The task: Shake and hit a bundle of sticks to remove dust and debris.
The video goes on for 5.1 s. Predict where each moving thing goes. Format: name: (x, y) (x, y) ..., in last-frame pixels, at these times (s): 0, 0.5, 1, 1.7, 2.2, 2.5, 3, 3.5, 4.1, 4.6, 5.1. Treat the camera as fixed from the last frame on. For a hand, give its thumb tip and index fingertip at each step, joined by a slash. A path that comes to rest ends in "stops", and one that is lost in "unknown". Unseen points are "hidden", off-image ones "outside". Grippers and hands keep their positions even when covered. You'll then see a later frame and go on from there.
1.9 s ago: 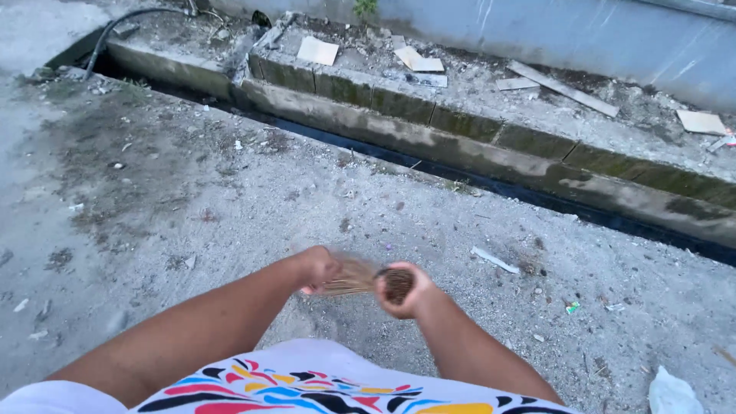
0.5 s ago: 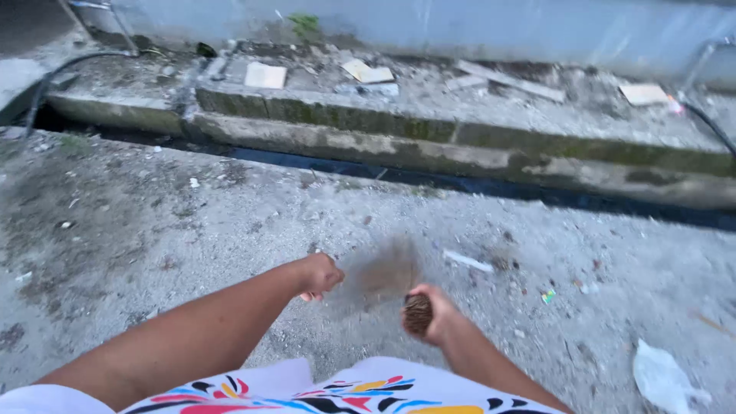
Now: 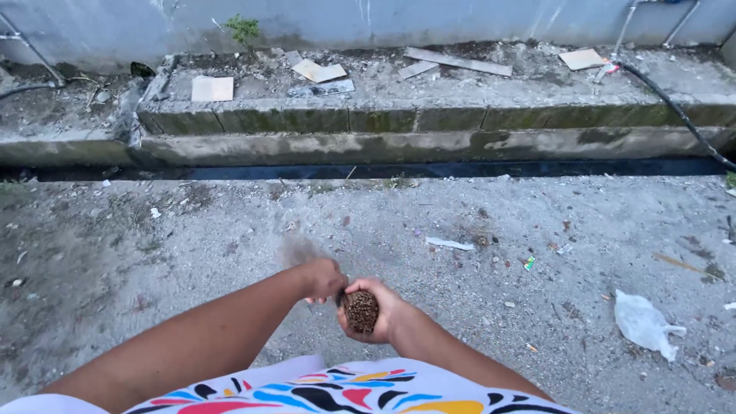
bundle of thin brown sticks (stick broom): (352, 302) (360, 241) (270, 313) (242, 320) (234, 270) (261, 304) (295, 257) (371, 267) (373, 354) outside (484, 384)
left hand: (345, 280)/(335, 291) (274, 281)/(263, 292) (242, 288)/(232, 300) (248, 287)/(259, 291) (241, 289)/(246, 295) (233, 288)/(231, 299) (258, 277)/(254, 286) (282, 255)/(281, 273) (370, 299)/(354, 313) (449, 340)/(425, 351) (433, 336)/(416, 344)
right hand: (350, 288)/(347, 296) (333, 270)/(337, 273) (298, 296)/(295, 309) (254, 297)/(246, 313) (246, 268)/(237, 279) (284, 284)/(282, 295) (294, 272)/(293, 283) (352, 279)/(354, 287) (388, 349)/(390, 361) outside (496, 364)/(489, 366)

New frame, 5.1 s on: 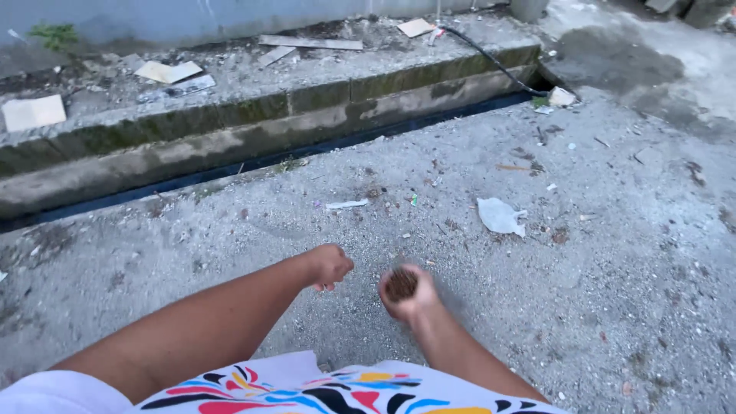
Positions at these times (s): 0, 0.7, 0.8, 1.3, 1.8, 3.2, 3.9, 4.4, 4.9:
bundle of thin brown sticks (stick broom): (400, 284) (357, 298) (345, 281) (358, 254) (358, 203) (558, 308) (471, 232) (405, 269) (463, 223)
left hand: (351, 263)/(340, 278) (306, 263)/(300, 268) (308, 263)/(302, 268) (308, 265)/(299, 278) (340, 259)/(333, 271) (453, 257)/(438, 261) (412, 232)/(400, 247) (374, 226)/(367, 229) (413, 257)/(407, 264)
right hand: (404, 266)/(400, 269) (369, 284)/(357, 281) (362, 251)/(349, 248) (371, 239)/(359, 238) (382, 192)/(372, 191) (552, 335)/(548, 337) (468, 217)/(463, 220) (401, 259)/(399, 267) (478, 221)/(475, 231)

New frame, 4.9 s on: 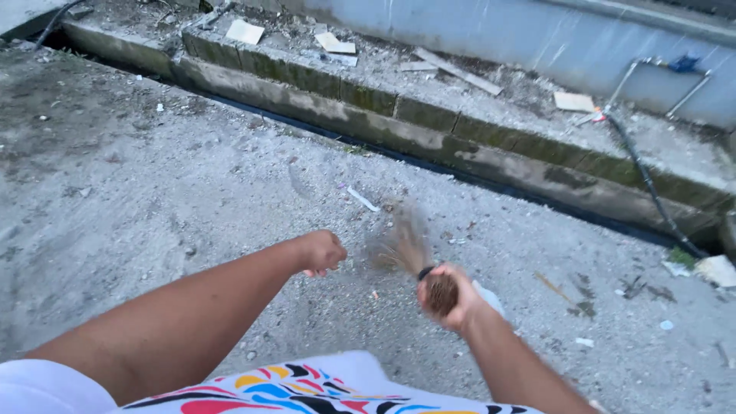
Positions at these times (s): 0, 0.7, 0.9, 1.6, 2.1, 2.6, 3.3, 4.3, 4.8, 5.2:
bundle of thin brown sticks (stick broom): (419, 265) (426, 294) (406, 302) (386, 293) (391, 291) (473, 377) (396, 358) (385, 307) (383, 409) (395, 315)
left hand: (343, 256)/(340, 261) (333, 303)/(331, 310) (346, 299)/(340, 305) (358, 300)/(347, 301) (330, 304)/(335, 304) (336, 326)/(327, 322) (332, 327)/(317, 329) (329, 331)/(326, 333) (342, 320)/(331, 328) (380, 316)/(374, 315)
right hand: (433, 273)/(426, 282) (443, 305)/(439, 311) (427, 335)/(422, 340) (411, 323)/(406, 333) (408, 300)/(408, 308) (479, 352)/(475, 356) (426, 374)/(415, 375) (427, 323)/(407, 321) (407, 393)/(388, 385) (426, 332)/(404, 327)

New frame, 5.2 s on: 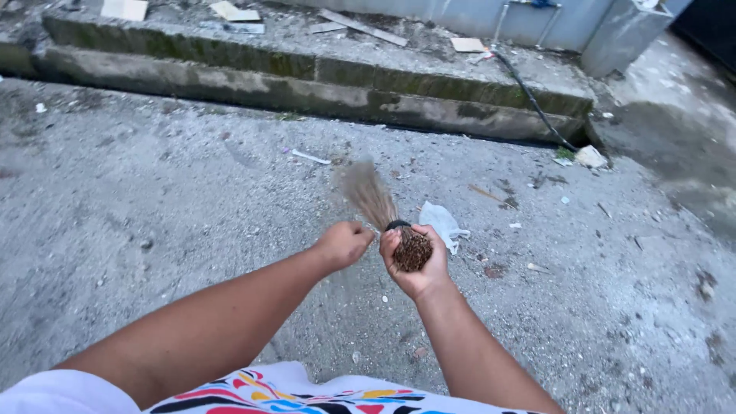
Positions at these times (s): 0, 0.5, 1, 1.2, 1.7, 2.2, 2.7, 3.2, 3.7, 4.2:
bundle of thin brown sticks (stick broom): (389, 221) (482, 338) (441, 272) (452, 248) (510, 373) (463, 277) (487, 339) (501, 306) (450, 295) (503, 355)
left hand: (373, 232)/(366, 237) (379, 248)/(371, 251) (398, 263)/(400, 263) (414, 249)/(405, 255) (409, 250)/(403, 250) (412, 239)/(401, 247) (395, 245)/(392, 244) (410, 241)/(404, 244) stops
right hand: (418, 225)/(399, 228) (507, 336)/(491, 323) (453, 256)/(445, 261) (474, 273)/(456, 277) (519, 353)/(517, 358) (485, 306)/(475, 308) (489, 318)/(486, 324) (498, 338)/(493, 343) (457, 275)/(453, 281) (502, 336)/(492, 346)

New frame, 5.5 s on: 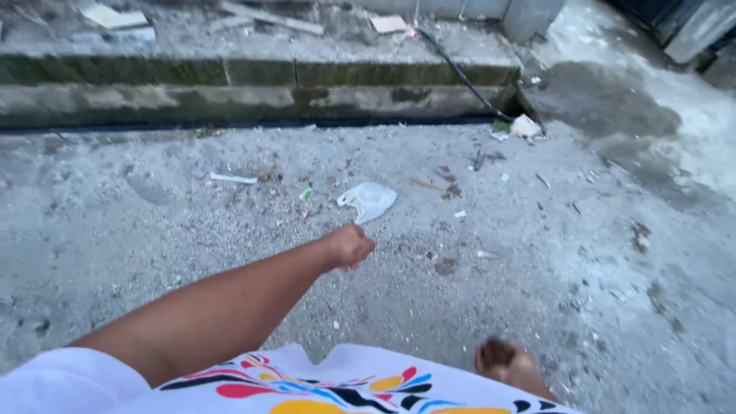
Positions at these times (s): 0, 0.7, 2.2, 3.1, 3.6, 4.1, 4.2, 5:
bundle of thin brown sticks (stick broom): (495, 353) (414, 250) (278, 266) (300, 224) (111, 315) (99, 259) (85, 289) (87, 143)
left hand: (373, 241)/(363, 251) (393, 243)/(392, 252) (227, 259)/(234, 264) (212, 258)/(205, 279) (121, 271)/(121, 274) (101, 247)/(107, 254) (113, 229)/(118, 237) (63, 177)/(62, 198)
right hand: (508, 345)/(498, 342) (426, 262)/(412, 266) (295, 247)/(297, 259) (308, 229)/(310, 239) (110, 296)/(114, 314) (96, 254)/(103, 266) (63, 271)/(64, 286) (89, 157)/(94, 169)

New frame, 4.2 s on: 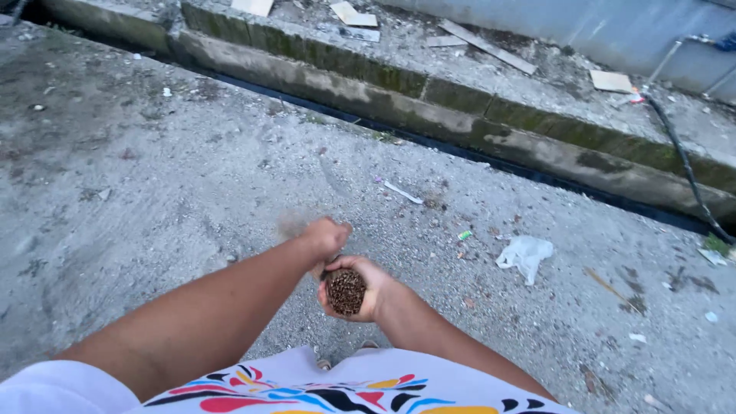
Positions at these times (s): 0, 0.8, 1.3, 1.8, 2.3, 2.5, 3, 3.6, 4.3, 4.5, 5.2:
bundle of thin brown sticks (stick broom): (339, 286) (371, 162) (301, 197) (209, 146) (290, 178) (318, 140) (246, 169) (123, 123) (183, 85) (142, 121) (197, 83)
left hand: (348, 230)/(344, 235) (329, 174)/(318, 188) (214, 189)/(209, 199) (218, 164)/(222, 173) (221, 168)/(224, 178) (250, 151)/(246, 160) (224, 142)/(227, 152) (144, 136)/(142, 142) (149, 113)/(150, 125) (163, 119)/(162, 129) (148, 108)/(136, 117)
right hand: (330, 265)/(326, 277) (370, 174)/(366, 184) (327, 182)/(324, 189) (212, 145)/(208, 155) (309, 167)/(307, 172) (294, 151)/(296, 158) (261, 160)/(260, 169) (131, 123)/(128, 136) (172, 96)/(179, 108) (148, 105)/(144, 117) (183, 92)/(183, 100)

